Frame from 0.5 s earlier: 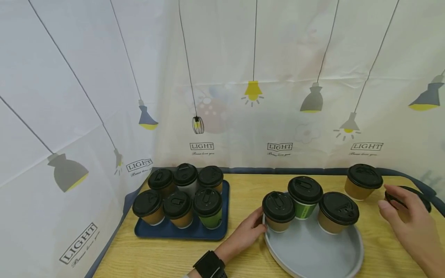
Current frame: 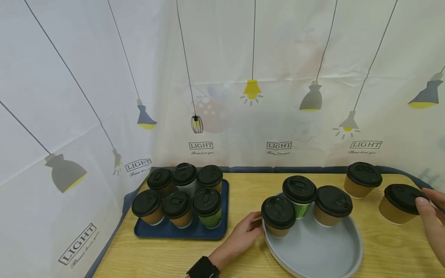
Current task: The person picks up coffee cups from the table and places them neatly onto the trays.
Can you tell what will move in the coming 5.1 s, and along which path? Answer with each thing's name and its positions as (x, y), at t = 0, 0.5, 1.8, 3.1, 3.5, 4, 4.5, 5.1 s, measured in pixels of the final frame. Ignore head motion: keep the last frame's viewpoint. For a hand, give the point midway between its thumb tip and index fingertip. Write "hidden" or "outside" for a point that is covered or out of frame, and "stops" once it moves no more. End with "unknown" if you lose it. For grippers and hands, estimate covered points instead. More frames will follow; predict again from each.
brown paper cup with black lid: (332, 205) (310, 195) (301, 193) stops
brown paper cup with black lid: (401, 204) (401, 204) (396, 200) (336, 205) stops
brown paper cup with black lid: (279, 215) (290, 240) (302, 249) (302, 249) (302, 249) (302, 249) (302, 249) (305, 251)
green paper cup with black lid: (299, 196) (286, 205) (285, 212) stops
left hand: (263, 214) (260, 203) (265, 208) stops
right hand: (416, 189) (426, 193) (390, 184) (328, 193) (326, 194) (323, 196) (322, 195) (348, 185)

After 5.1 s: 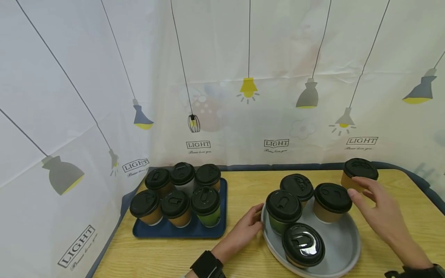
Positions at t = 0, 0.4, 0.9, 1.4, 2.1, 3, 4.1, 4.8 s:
brown paper cup with black lid: (296, 190) (288, 192) (286, 193) (280, 202) stops
brown paper cup with black lid: (332, 202) (322, 196) (318, 194) (307, 191) (304, 190) stops
brown paper cup with black lid: (359, 174) (359, 174) (359, 174) (359, 174) (353, 175) (360, 174) (349, 189) (336, 202)
brown paper cup with black lid: (303, 247) (316, 251) (322, 252) (336, 250) (340, 248) stops
green paper cup with black lid: (284, 211) (286, 220) (287, 223) (296, 232) stops
right hand: (345, 182) (357, 182) (365, 179) (366, 167) (346, 161) (352, 160) (337, 175) (326, 187)

